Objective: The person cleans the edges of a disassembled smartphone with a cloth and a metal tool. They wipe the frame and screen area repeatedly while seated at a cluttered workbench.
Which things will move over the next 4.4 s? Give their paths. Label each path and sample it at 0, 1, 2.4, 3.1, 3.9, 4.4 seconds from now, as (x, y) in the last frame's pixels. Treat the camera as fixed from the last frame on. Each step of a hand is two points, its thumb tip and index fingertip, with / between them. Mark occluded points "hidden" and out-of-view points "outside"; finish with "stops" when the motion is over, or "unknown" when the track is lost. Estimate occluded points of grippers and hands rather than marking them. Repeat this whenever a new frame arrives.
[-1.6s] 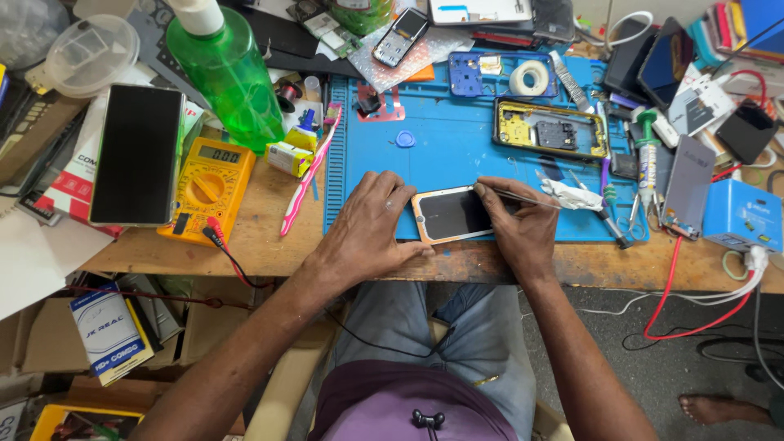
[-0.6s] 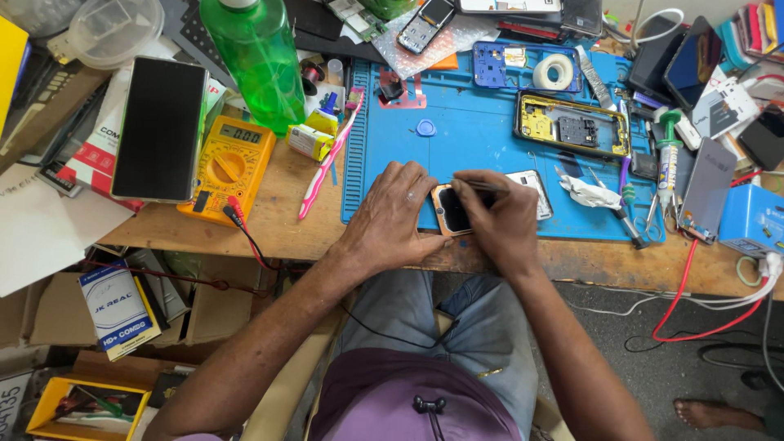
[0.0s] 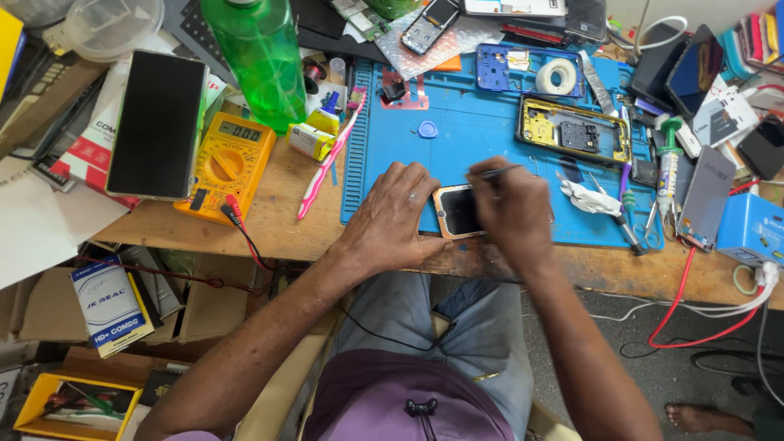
disassembled smartphone frame with black panel: (470, 209) (475, 186) (473, 214) (469, 214) (477, 211) (477, 206)
metal tweezers: (496, 173) (524, 169) (536, 193) (509, 174) (587, 218) (600, 222)
crumpled white cloth: (592, 198) (592, 198) (592, 198) (592, 198) (592, 198) (565, 167)
left hand: (446, 243)/(435, 189) (465, 263)/(440, 187) (449, 253)/(444, 184) (447, 250)/(444, 185) (430, 240)/(441, 178) (438, 233)/(444, 181)
right hand: (469, 179)/(474, 173) (481, 166)/(487, 162) (488, 184)/(490, 176) (478, 177)/(482, 173) (585, 241)/(603, 250) (575, 181)/(572, 167)

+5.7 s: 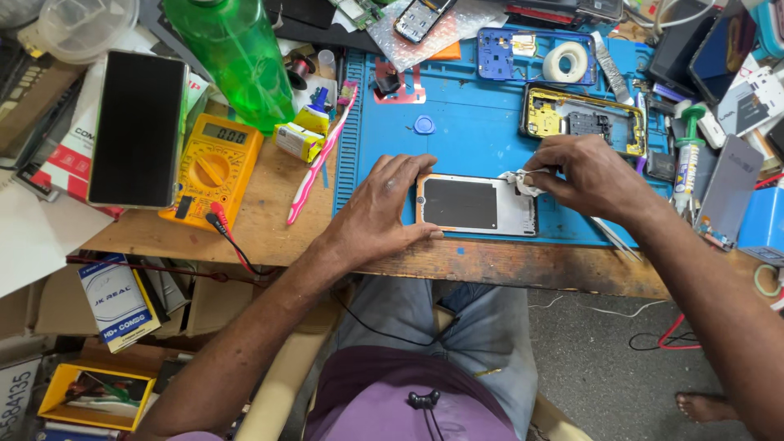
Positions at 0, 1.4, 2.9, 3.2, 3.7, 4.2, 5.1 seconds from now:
disassembled smartphone frame with black panel: (477, 206) (562, 213) (549, 243) (568, 240) (529, 260) (493, 264) (489, 268)
crumpled white cloth: (523, 181) (490, 183) (542, 184) (557, 185) (445, 183) (438, 184) (447, 179)
left hand: (436, 235)/(431, 161) (435, 233)/(433, 167) (433, 235)/(429, 170) (437, 239)/(435, 166) (438, 243)/(438, 152) (437, 246)/(425, 138) (433, 237)/(426, 141)
right hand: (526, 181)/(526, 175) (500, 181)/(499, 178) (552, 183)/(549, 176) (570, 186)/(563, 169) (447, 176)/(443, 169) (444, 177)/(441, 170) (449, 176)/(448, 168)

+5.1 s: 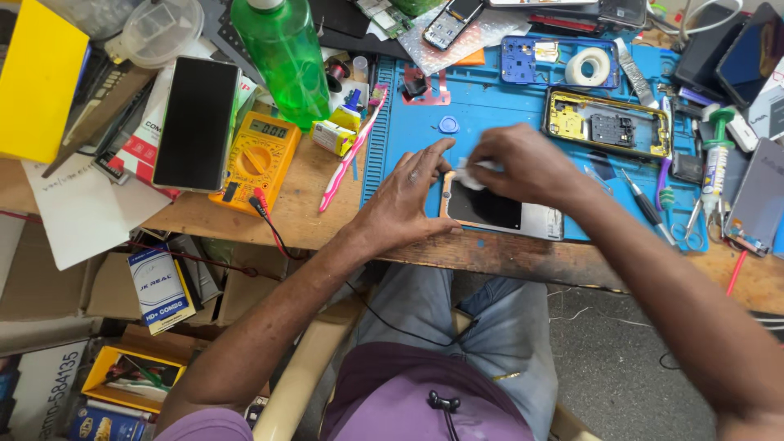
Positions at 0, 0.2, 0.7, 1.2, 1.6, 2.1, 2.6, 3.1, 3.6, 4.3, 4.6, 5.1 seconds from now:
disassembled smartphone frame with black panel: (502, 211) (490, 210) (511, 216) (574, 242) (643, 331) (643, 331) (643, 331) (643, 331) (643, 331) (551, 222) (528, 220) (555, 215)
crumpled white cloth: (470, 176) (493, 182) (455, 175) (610, 224) (534, 263) (521, 178) outside outside (487, 79) (464, 173) (487, 176) (531, 196)
left hand: (456, 230)/(452, 137) (451, 229)/(451, 141) (458, 230)/(451, 140) (466, 224)/(460, 166) (530, 263)/(525, 252) (320, 110)/(275, 50) (303, 39)/outside (295, 32)/outside (406, 182)/(384, 97) (468, 234)/(463, 147) (461, 236)/(451, 146) (475, 241)/(467, 150)
right hand: (473, 173)/(472, 166) (495, 175)/(496, 173) (469, 175)/(467, 168) (620, 227)/(612, 204) (546, 274)/(553, 250) (513, 165)/(510, 161) outside outside (499, 76)/(482, 79) (472, 172)/(466, 165) (484, 177)/(482, 172) (529, 198)/(529, 191)

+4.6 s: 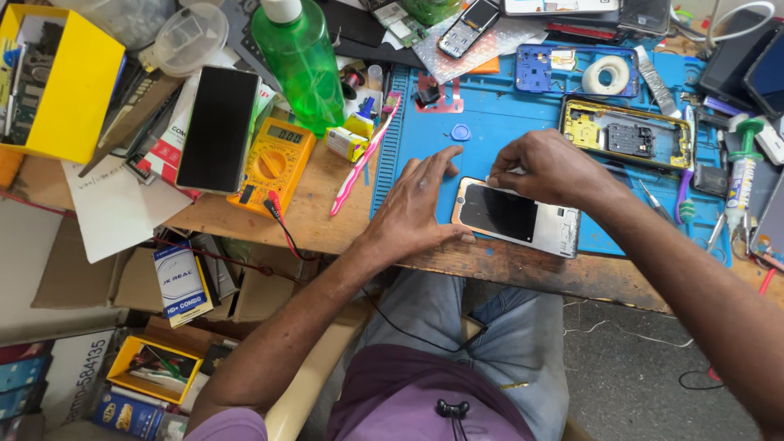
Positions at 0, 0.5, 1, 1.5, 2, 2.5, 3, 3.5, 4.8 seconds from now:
disassembled smartphone frame with black panel: (516, 218) (543, 214) (545, 217) (548, 217) (569, 239) (548, 209) (529, 192) (528, 194) (517, 199)
crumpled white cloth: (496, 180) (541, 202) (572, 213) (566, 210) (581, 214) (571, 224) (571, 219) (563, 190) (559, 184)
left hand: (467, 239)/(457, 149) (480, 244)/(473, 153) (480, 248)/(477, 161) (483, 247)/(477, 165) (474, 248)/(475, 168) (484, 245)/(478, 178) (485, 244)/(479, 180) (485, 248)/(481, 184) (478, 247)/(476, 185)
right hand: (493, 181)/(491, 176) (539, 203)/(539, 196) (575, 217)/(579, 209) (565, 212)/(570, 205) (582, 211)/(588, 206) (568, 217)/(577, 216) (570, 214)/(580, 216) (565, 191)/(577, 195) (556, 179)/(560, 174)

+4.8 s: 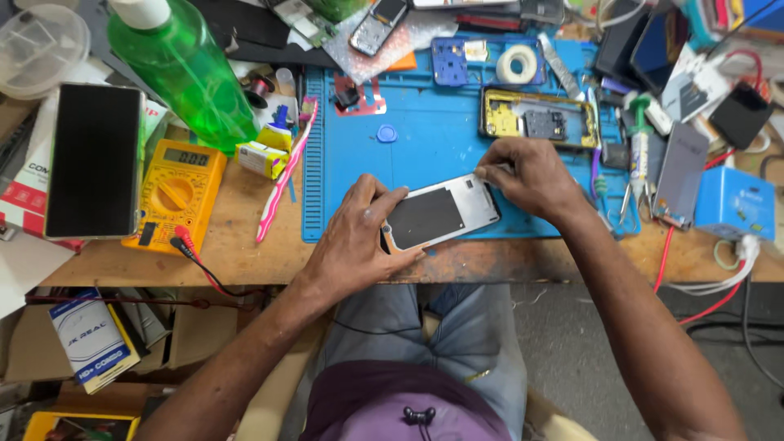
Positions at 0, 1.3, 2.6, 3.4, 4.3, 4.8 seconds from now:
disassembled smartphone frame with black panel: (440, 213) (437, 206) (423, 205) stops
crumpled white cloth: (485, 173) (504, 217) (532, 211) (452, 200) (472, 210) (453, 197)
left hand: (418, 252)/(404, 189) (420, 253)/(400, 187) (412, 235)/(434, 213) (414, 242)/(443, 221) stops
right hand: (481, 168)/(485, 163) (496, 201)/(507, 200) (521, 186)/(517, 183) (447, 190)/(453, 189) (464, 198)/(468, 194) (452, 184)/(457, 180)

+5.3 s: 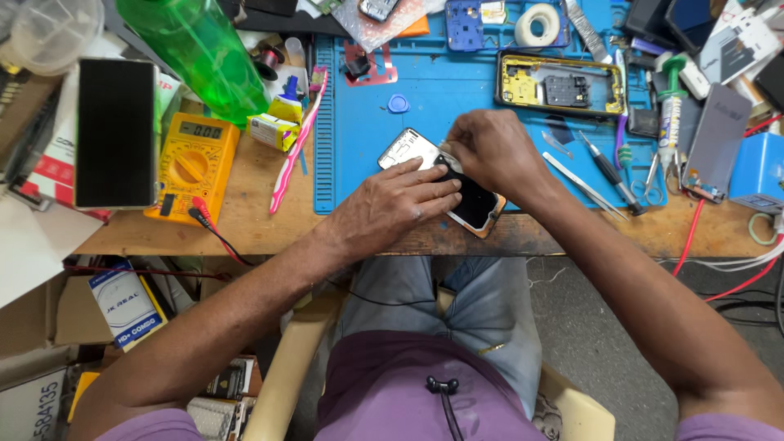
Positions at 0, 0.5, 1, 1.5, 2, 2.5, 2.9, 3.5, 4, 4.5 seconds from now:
crumpled white cloth: (448, 156) (502, 142) (502, 142) (497, 126) (386, 122) outside outside (386, 93) (516, 176) (479, 159)
left hand: (428, 217)/(457, 198) (426, 222)/(455, 202) (412, 193)/(435, 167) (350, 160)/(350, 128) (369, 89)/(372, 82) (205, 11)/outside (221, 14)/outside (283, 73)/outside (448, 215)/(473, 190) (446, 216)/(478, 194)
right hand: (457, 149)/(458, 145) (601, 180)/(596, 159) (574, 183)/(568, 162) (501, 125)/(500, 116) (398, 107)/(389, 82) outside outside outside (519, 179)/(511, 167) (480, 159)/(474, 157)

